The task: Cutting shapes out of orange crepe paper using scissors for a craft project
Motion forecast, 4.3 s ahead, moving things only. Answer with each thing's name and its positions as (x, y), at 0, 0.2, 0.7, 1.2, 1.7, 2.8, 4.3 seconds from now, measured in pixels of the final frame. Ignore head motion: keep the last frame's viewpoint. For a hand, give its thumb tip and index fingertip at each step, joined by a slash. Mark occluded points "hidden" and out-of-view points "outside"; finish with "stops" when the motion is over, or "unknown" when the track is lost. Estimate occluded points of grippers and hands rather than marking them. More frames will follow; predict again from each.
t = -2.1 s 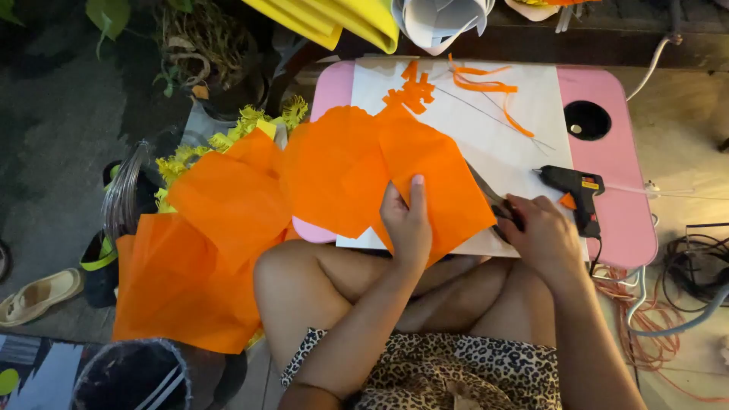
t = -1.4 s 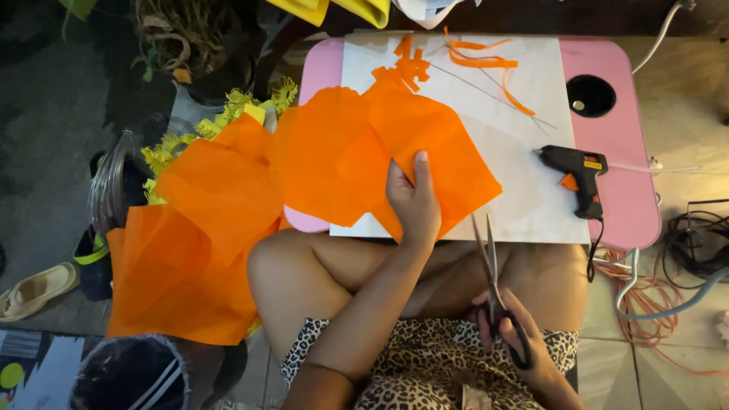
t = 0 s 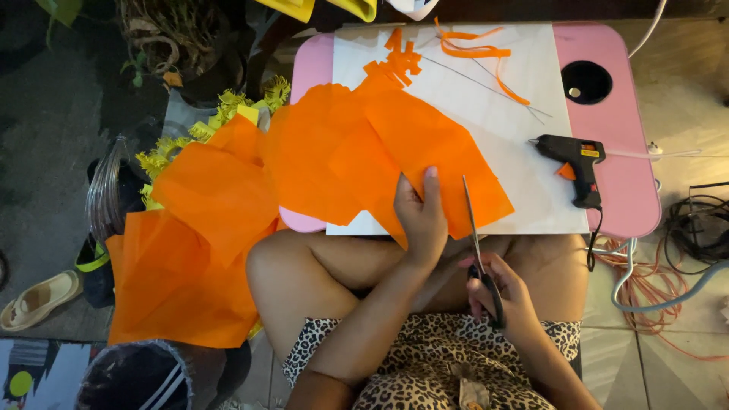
black-handled scissors: (481, 264) (482, 258) (483, 258) (490, 256) (493, 258) (504, 264) (507, 263)
folded orange crepe paper piece: (444, 171) (448, 177) (450, 176) (460, 181) (463, 171) (458, 159) (464, 174)
left hand: (428, 172)/(433, 174) (437, 181)/(440, 193) (440, 181)/(444, 187) (454, 197)/(456, 194) (458, 199)/(450, 173) (463, 157)/(451, 156) (482, 195)/(464, 180)
right hand: (467, 279)/(463, 267) (474, 274)/(465, 261) (469, 272)/(464, 263) (476, 267)/(483, 272) (477, 274)/(484, 262) (487, 280)/(498, 259) (492, 281)/(500, 266)

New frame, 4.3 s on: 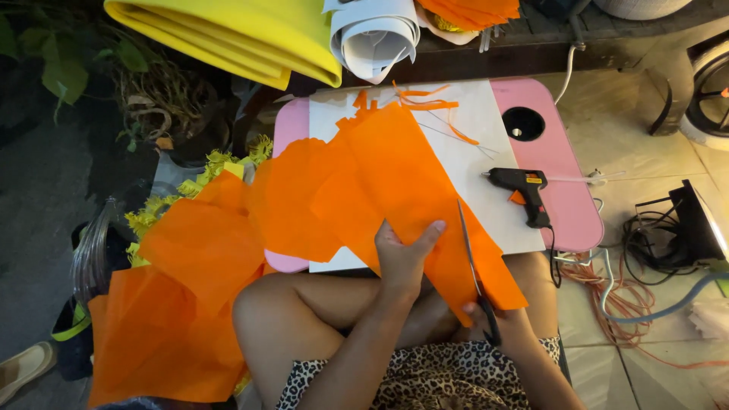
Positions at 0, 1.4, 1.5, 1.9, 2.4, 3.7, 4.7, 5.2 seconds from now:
black-handled scissors: (477, 285) (483, 289) (483, 290) (483, 291) (486, 285) (518, 308) (495, 287) (501, 288)
folded orange crepe paper piece: (424, 205) (434, 213) (435, 214) (435, 215) (443, 221) (445, 243) (456, 243) (461, 248)
left hand: (440, 221)/(425, 210) (444, 218)/(435, 217) (445, 218)/(436, 219) (445, 220)/(440, 222) (465, 229)/(450, 226) (447, 255)/(445, 231) (467, 266)/(457, 234) (473, 256)/(458, 245)
right hand: (466, 303)/(472, 288) (467, 303)/(481, 306) (466, 301)/(474, 302) (466, 301)/(479, 308) (471, 309)/(472, 278) (511, 333)/(502, 297) (483, 323)/(480, 285) (495, 310)/(522, 235)

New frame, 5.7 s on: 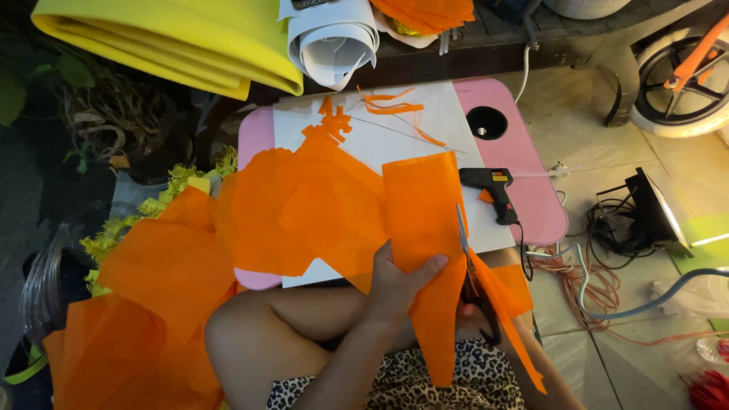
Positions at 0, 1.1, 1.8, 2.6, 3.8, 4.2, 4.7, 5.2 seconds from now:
black-handled scissors: (472, 277) (486, 292) (481, 292) (471, 279) (484, 288) (495, 295) (483, 295) (475, 247)
folded orange crepe paper piece: (429, 248) (409, 251) (421, 259) (432, 265) (414, 269) (404, 274) (415, 286) (455, 276)
left hand: (448, 262)/(434, 245) (416, 260)/(401, 264) (435, 265)/(417, 272) (434, 258)/(422, 265) (418, 263)/(393, 271) (417, 264)/(360, 260) (443, 272)/(414, 281) (446, 252)/(439, 258)
right hand: (470, 301)/(486, 285) (487, 324)/(475, 299) (480, 323)/(457, 290) (468, 324)/(443, 284) (480, 306)/(490, 298) (491, 314)/(488, 302) (480, 325)/(473, 302) (435, 329)/(431, 302)

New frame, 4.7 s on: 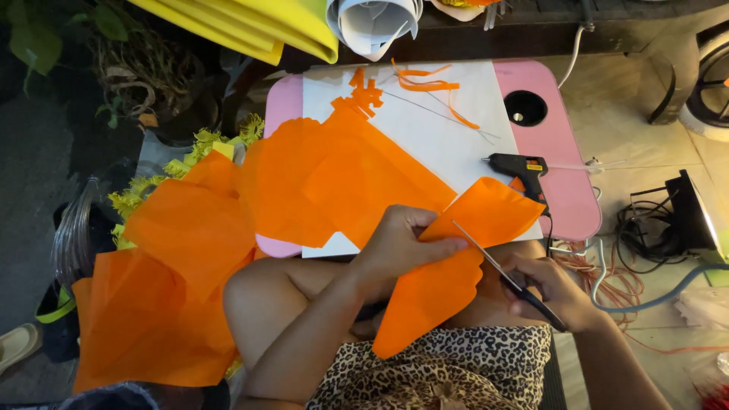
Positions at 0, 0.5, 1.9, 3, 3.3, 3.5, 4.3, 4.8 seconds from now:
black-handled scissors: (509, 281) (506, 232) (519, 278) (494, 208) (495, 241) (502, 261) (529, 276) (521, 275)
folded orange crepe paper piece: (447, 264) (482, 260) (432, 250) (482, 267) (467, 254) (454, 255) (438, 260) (437, 279)
left hand: (478, 253)/(446, 259) (475, 234)/(467, 241) (456, 230)/(410, 233) (474, 221)/(466, 232) (465, 219)/(437, 238) (463, 224)/(441, 237) (454, 233)/(409, 241) (463, 238)/(442, 251)
right hand: (504, 311)/(497, 288) (456, 311)/(454, 284) (515, 294)/(512, 289) (475, 282)/(467, 264) (494, 283)/(470, 249) (486, 277)/(483, 262) (523, 293)/(525, 290) (518, 296)/(518, 286)

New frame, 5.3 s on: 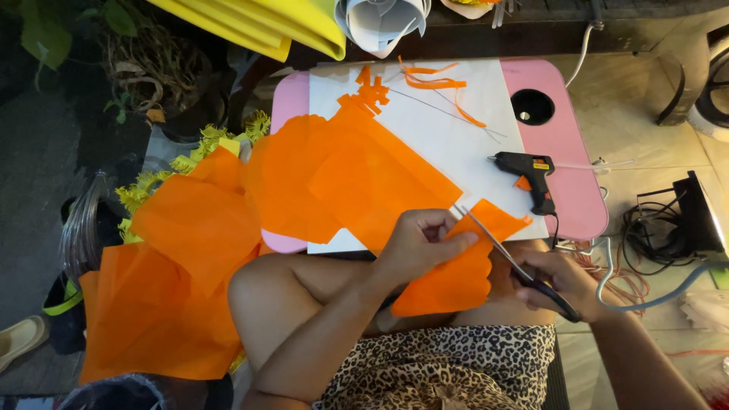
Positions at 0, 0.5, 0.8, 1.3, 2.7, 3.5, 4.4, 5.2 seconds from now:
black-handled scissors: (515, 265) (497, 205) (491, 217) (491, 210) (497, 257) (495, 257) (499, 255) (479, 242)
folded orange crepe paper piece: (456, 273) (500, 283) (472, 275) (487, 289) (441, 282) (438, 286) (432, 287) (449, 288)
left hand: (474, 237)/(432, 244) (478, 216)/(467, 234) (468, 204)/(453, 225) (463, 209)/(455, 229) (456, 221)/(453, 222) (459, 226)/(457, 229) (460, 221)/(449, 237) (464, 215)/(455, 218)
right hand: (516, 296)/(515, 289) (466, 292)/(462, 279) (487, 283)/(473, 268) (479, 281)/(465, 274) (488, 289)/(484, 267) (478, 296)/(477, 279) (499, 289)/(494, 267) (476, 289)/(457, 259)

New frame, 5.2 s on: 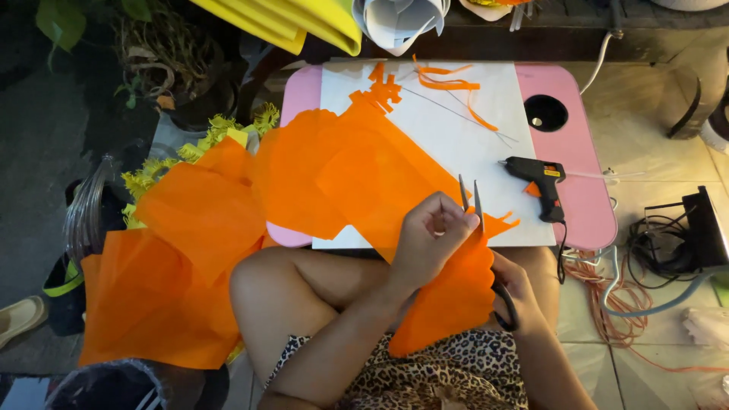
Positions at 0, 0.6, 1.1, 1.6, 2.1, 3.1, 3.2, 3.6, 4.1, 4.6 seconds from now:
black-handled scissors: (486, 245) (482, 237) (481, 234) (477, 219) (489, 256) (486, 261) (484, 261) (483, 262) (481, 266) (477, 271)
folded orange crepe paper piece: (456, 290) (457, 289) (458, 292) (466, 301) (441, 295) (436, 284) (434, 285) (433, 290) (431, 291) (422, 291)
left hand: (474, 217)/(464, 220) (466, 215)/(448, 230) (469, 220)/(458, 224) (463, 215)/(457, 221) (464, 220)/(460, 216) (469, 234)/(462, 229) (471, 234)/(464, 231) (469, 239)/(460, 240) (469, 243)/(457, 248) (457, 246)/(441, 251)
right hand: (482, 293)/(463, 261) (480, 294)/(466, 275) (469, 289)/(461, 276) (458, 301)/(454, 280) (477, 291)/(472, 272) (469, 303)/(470, 281) (469, 304)/(470, 280) (465, 308)/(466, 284) (460, 300)/(464, 285) (466, 299)/(467, 285)

